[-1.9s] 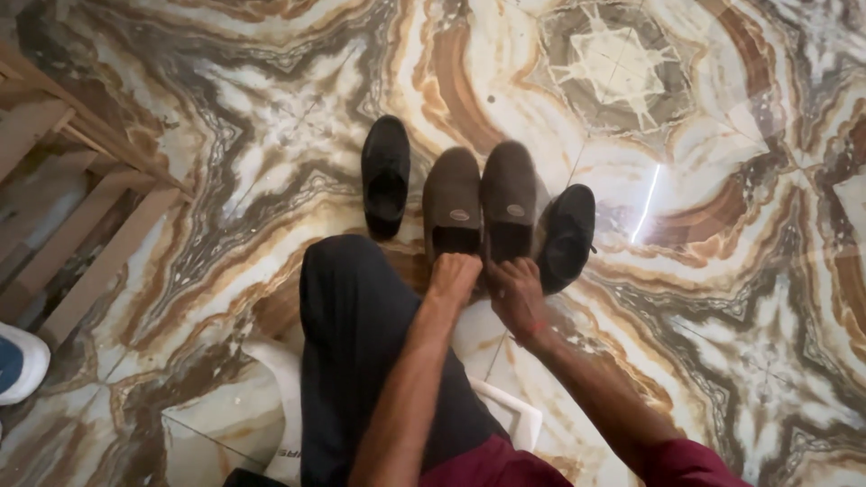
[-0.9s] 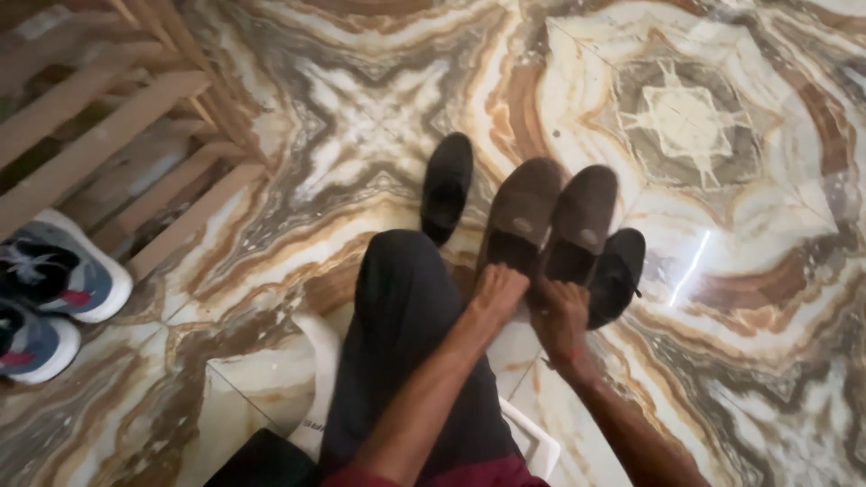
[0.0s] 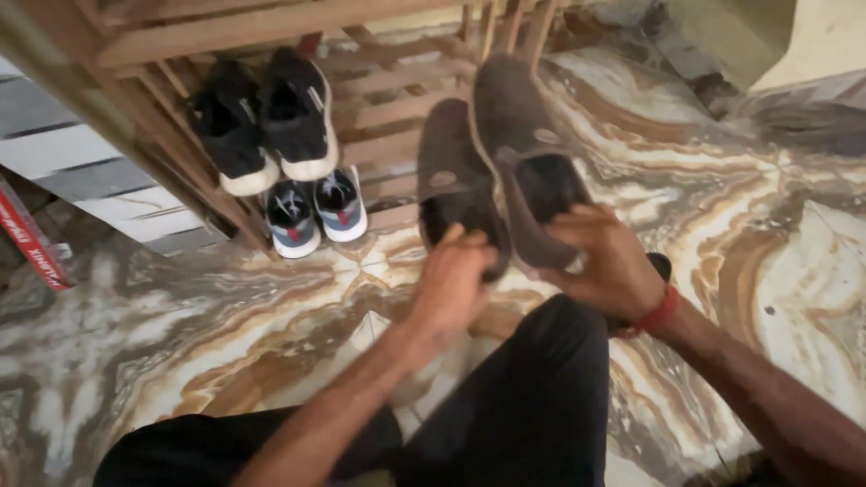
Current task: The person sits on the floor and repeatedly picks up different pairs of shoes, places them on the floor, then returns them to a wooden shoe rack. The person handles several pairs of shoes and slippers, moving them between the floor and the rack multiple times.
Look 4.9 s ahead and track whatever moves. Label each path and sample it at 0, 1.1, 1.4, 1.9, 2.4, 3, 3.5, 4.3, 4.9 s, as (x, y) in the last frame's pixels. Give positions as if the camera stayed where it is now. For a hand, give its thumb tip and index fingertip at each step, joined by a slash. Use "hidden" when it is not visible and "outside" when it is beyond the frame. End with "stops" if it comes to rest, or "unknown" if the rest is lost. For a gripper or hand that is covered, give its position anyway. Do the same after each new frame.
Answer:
brown suede loafer: (457, 183) (407, 75) (411, 71) hidden hidden (427, 114) stops
brown suede loafer: (528, 156) (457, 68) (462, 67) hidden hidden hidden (486, 100) stops
black lace-up shoe: (641, 291) (641, 291) (641, 291) (641, 291) (636, 273) (620, 311) (626, 313) (671, 230) (367, 297)
black lace-up shoe: (792, 476) (792, 476) (792, 476) (792, 476) (776, 456) (688, 347) (688, 339) (796, 265) (422, 293)
left hand: (484, 286)/(498, 265) (432, 125)/(440, 113) (439, 123)/(441, 107) (573, 267)/(590, 234) (639, 317)/(639, 303) (620, 355)/(619, 353) (628, 356)/(623, 355) (656, 334)/(674, 323) (393, 385)/(391, 366)
right hand: (539, 274)/(537, 244) (468, 123)/(459, 104) (468, 123)/(459, 88) (635, 296)/(652, 277) (717, 472)/(746, 465) (654, 390)/(666, 369) (646, 370)/(647, 366) (706, 334)/(714, 320) (425, 363)/(429, 328)

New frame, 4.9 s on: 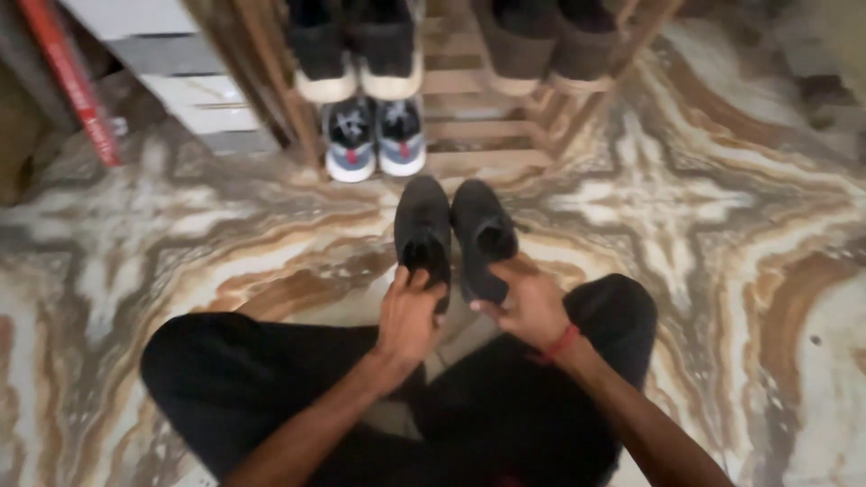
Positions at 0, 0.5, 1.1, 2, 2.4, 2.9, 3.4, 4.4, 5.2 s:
black lace-up shoe: (422, 237) (378, 243) (385, 242) (421, 202) (487, 130) (488, 108) (489, 101) (466, 137) (466, 137)
black lace-up shoe: (484, 238) (423, 237) (431, 236) (476, 199) (540, 134) (532, 107) (520, 110) (505, 130) (505, 130)
left hand: (439, 321)/(441, 302) (392, 309)/(395, 286) (398, 317)/(403, 304) (430, 289)/(435, 280) (495, 198)/(497, 192) (493, 141)/(500, 137) (496, 127)/(501, 125) (470, 266)/(466, 236) (463, 354)/(454, 351)
right hand: (477, 304)/(487, 272) (433, 304)/(429, 267) (443, 306)/(429, 291) (470, 287)/(464, 276) (534, 205)/(531, 181) (529, 147)/(528, 129) (521, 143)/(519, 118) (507, 209)/(501, 164) (473, 341)/(477, 340)

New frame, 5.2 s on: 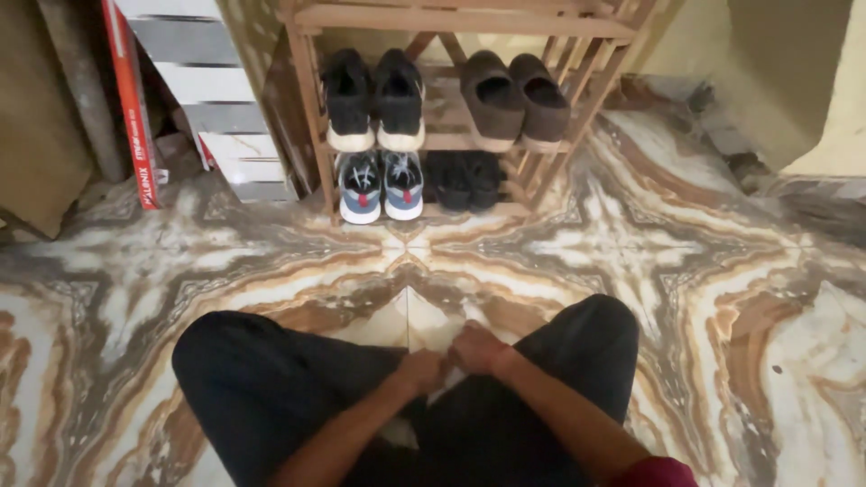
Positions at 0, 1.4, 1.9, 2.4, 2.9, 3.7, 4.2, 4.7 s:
black sneaker with white stripes: (348, 99) (348, 99) (335, 89) (343, 92) (342, 90) (342, 96) (400, 130) (481, 176)
black sneaker with white stripes: (399, 99) (399, 99) (388, 89) (389, 91) (401, 128) (568, 207) (752, 353) (800, 338)
left hand: (446, 375)/(437, 374) (415, 321)/(416, 311) (350, 144)/(344, 89) (355, 141)/(349, 106) (348, 132)/(350, 109) (378, 145)/(372, 120) unknown
right hand: (455, 359)/(459, 359) (422, 244)/(412, 232) (395, 141)/(380, 100) (400, 143)/(388, 113) (432, 182)/(419, 157) (598, 240)/(609, 214) (764, 346)/(774, 336) (622, 315)/(630, 299)

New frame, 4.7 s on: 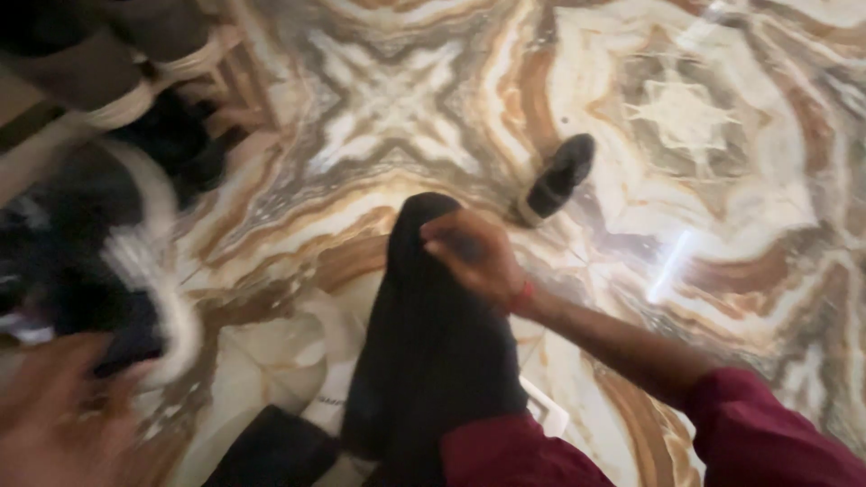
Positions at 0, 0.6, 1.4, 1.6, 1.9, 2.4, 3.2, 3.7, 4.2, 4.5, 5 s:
brown suede loafer: (74, 61) (74, 61) (74, 61) (74, 61) (71, 66) (200, 136) (493, 165) (479, 166) stops
brown suede loafer: (169, 30) (169, 30) (169, 30) (169, 30) (145, 21) (290, 106) (589, 149) (597, 150) stops
black sneaker with white stripes: (101, 264) (361, 189) (531, 171) stops
blue and white sneaker: (49, 303) (49, 303) (49, 303) (49, 303) (49, 303) (49, 303) (49, 303) (49, 303) (15, 298) (36, 287) (39, 311)
blue and white sneaker: (97, 245) (97, 245) (97, 245) (97, 245) (97, 245) (97, 245) (97, 245) (97, 245) (88, 243) (107, 235) (120, 258)
left hand: (157, 373)/(122, 339) (330, 308)/(333, 260) (195, 294)/(157, 257) (146, 179)/(55, 117) (159, 144)/(86, 96) (301, 216)/(268, 169) (491, 186)/(490, 146) (260, 320)/(239, 293) (82, 356)/outside (79, 344)/(28, 308) (92, 366)/(82, 348)
right hand: (433, 250)/(429, 231) (391, 266)/(384, 242) (435, 122)/(423, 98) (270, 98)/(227, 50) (204, 101)/(158, 44) (354, 168)/(344, 119) (586, 158)/(598, 144) (377, 203)/(366, 193) (149, 288)/(80, 264) (136, 284)/(71, 257) (147, 313)/(117, 300)

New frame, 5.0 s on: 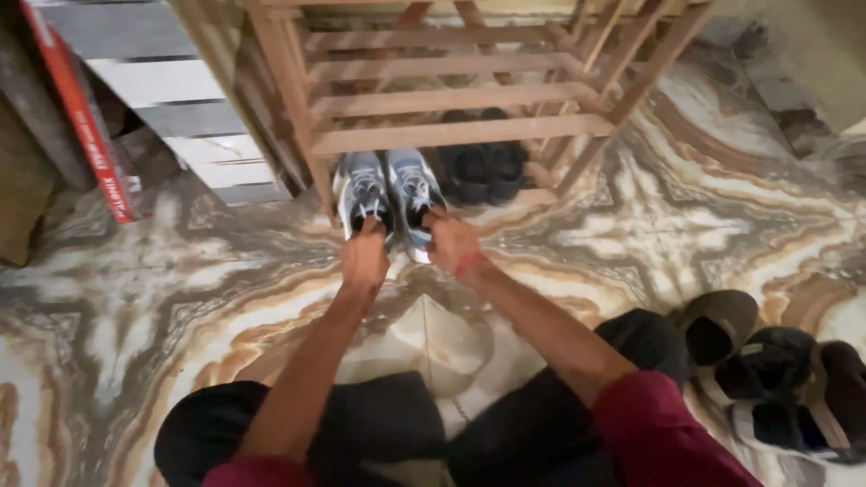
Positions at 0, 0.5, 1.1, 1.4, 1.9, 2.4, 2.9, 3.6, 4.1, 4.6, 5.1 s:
black lace-up shoe: (467, 165) (467, 165) (467, 165) (467, 165) (467, 165) (475, 160) (471, 186) (642, 242) (754, 470) (691, 486) outside
black lace-up shoe: (505, 162) (505, 162) (505, 162) (505, 162) (505, 162) (514, 160) (521, 185) (726, 284) outside outside outside
blue and white sneaker: (364, 199) (448, 265) (686, 259) (669, 253) (675, 266) stops
blue and white sneaker: (415, 200) (506, 258) (778, 296) (764, 323) (800, 337) stops
left hand: (377, 252)/(382, 238) (482, 293)/(487, 267) (727, 278)/(735, 258) (700, 302)/(714, 286) (508, 278)/(509, 259) (483, 228)/(487, 180) (478, 234)/(485, 220) (685, 325)/(695, 297) outside outside (751, 465)/(761, 451)
right hand: (430, 247)/(424, 227) (537, 285)/(547, 256) (817, 304)/(851, 289) (831, 327)/(844, 315) (643, 271)/(636, 254) (522, 219)/(518, 180) (520, 238)/(522, 219) (743, 331)/(773, 309) outside (811, 484)/(806, 476) (812, 445)/(815, 436)

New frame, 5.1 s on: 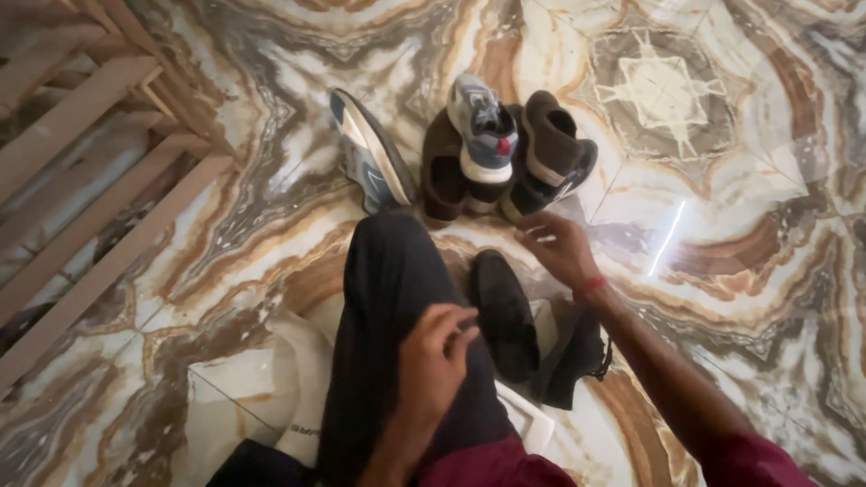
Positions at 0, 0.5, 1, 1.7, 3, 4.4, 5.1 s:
brown suede loafer: (442, 168) (442, 168) (441, 157) (444, 174) (373, 177) (87, 477) outside
brown suede loafer: (552, 139) (552, 139) (547, 131) (571, 121) (482, 125) (144, 379) (136, 368)
left hand: (474, 329)/(473, 310) (471, 270)/(468, 250) (464, 232)/(456, 200) (461, 221)/(463, 198) (414, 299)/(421, 279) (213, 483)/(206, 471) outside/(198, 480)
right hand: (520, 236)/(521, 224) (541, 192)/(546, 177) (543, 167)/(569, 125) (549, 173)/(581, 145) (451, 275)/(465, 246) (222, 447)/(179, 440) (227, 435)/(199, 443)

